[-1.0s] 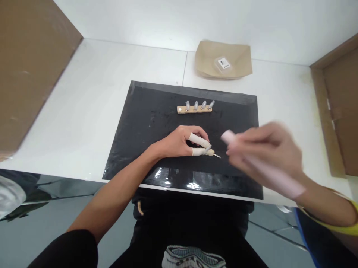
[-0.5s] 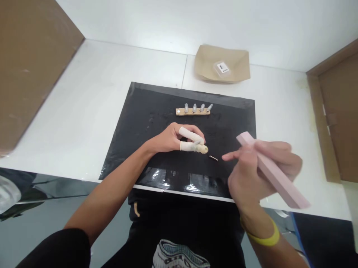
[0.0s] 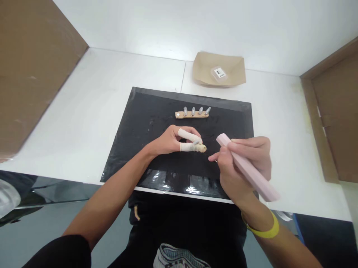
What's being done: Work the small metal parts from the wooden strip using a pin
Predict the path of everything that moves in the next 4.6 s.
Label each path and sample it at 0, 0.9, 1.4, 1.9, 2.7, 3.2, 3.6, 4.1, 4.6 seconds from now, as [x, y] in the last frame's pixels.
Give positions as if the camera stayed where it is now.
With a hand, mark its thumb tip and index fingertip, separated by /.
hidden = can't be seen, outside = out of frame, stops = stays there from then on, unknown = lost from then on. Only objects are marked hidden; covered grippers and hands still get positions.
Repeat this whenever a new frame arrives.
pink nail buffer stick: [248, 167] [247, 170] [229, 170] [216, 170] [229, 172] [224, 173] [222, 174] stops
grey nail tip on metal peg: [199, 143] [204, 143] [203, 146] [186, 115] [177, 113] stops
left hand: [200, 150]/[202, 147] [203, 145]/[206, 145] [204, 152]/[204, 150] [187, 121]/[185, 119] [180, 120]/[177, 109] [184, 122]/[183, 108] [184, 118]/[183, 114] [182, 116]/[184, 116] [175, 117]/[184, 118]
right hand: [206, 159]/[207, 172] [212, 165]/[213, 156] unknown

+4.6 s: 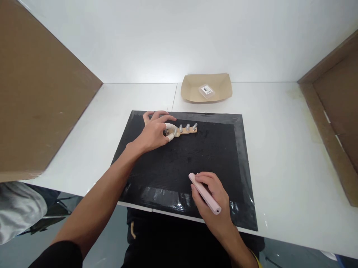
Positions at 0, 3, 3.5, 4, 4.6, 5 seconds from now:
pink nail buffer stick: [205, 194] [268, 191] [226, 207] [246, 205] [204, 223] [204, 195]
grey nail tip on metal peg: [172, 131] [199, 164] [182, 166] [178, 166] [199, 162] [201, 159]
left hand: [166, 134]/[174, 135] [197, 168]/[199, 167] [182, 174]/[185, 172] [180, 174]/[184, 173] [196, 163]/[199, 163] [193, 160]/[196, 157]
right hand: [196, 185]/[194, 181] [217, 172]/[219, 165] [181, 183]/[184, 195] [200, 175]/[202, 172] [202, 182]/[207, 179] [186, 188]/[199, 199]

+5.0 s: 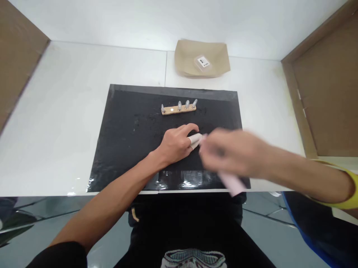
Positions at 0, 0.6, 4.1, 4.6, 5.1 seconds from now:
pink nail buffer stick: [222, 166] [227, 159] [224, 184] [228, 175] [212, 178]
grey nail tip on metal peg: [204, 137] hidden [203, 134] [203, 133] [200, 130]
right hand: [204, 163]/[214, 172] [201, 165]/[209, 172] [202, 171]/[204, 156] [222, 145]/[221, 141] [211, 142]/[210, 142]

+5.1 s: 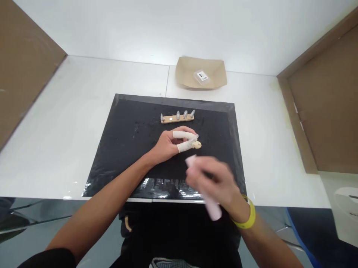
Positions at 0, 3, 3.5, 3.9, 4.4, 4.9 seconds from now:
pink nail buffer stick: [203, 188] [268, 157] [246, 169] [231, 178] [243, 172] [249, 176]
grey nail tip on metal peg: [196, 138] [201, 142] [201, 142] [201, 144] [197, 139] [197, 143]
right hand: [204, 152]/[205, 151] [210, 161]/[209, 151] unknown

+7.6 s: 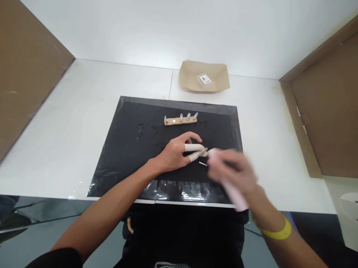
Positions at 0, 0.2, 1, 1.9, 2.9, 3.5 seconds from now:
pink nail buffer stick: [228, 180] [215, 194] [209, 183] [229, 180] [226, 180] [225, 181]
grey nail tip on metal peg: [205, 150] [204, 148] [196, 135] [175, 118] stops
left hand: [201, 152]/[205, 151] [199, 150]/[203, 149] [195, 138]/[197, 138] [172, 121]/[174, 119] [171, 122]/[169, 108] [173, 124]/[165, 109]
right hand: [221, 150]/[220, 149] [226, 150]/[224, 149] [200, 163]/[199, 159] [215, 168]/[214, 164] [212, 169]/[210, 165] [212, 169]/[209, 166]

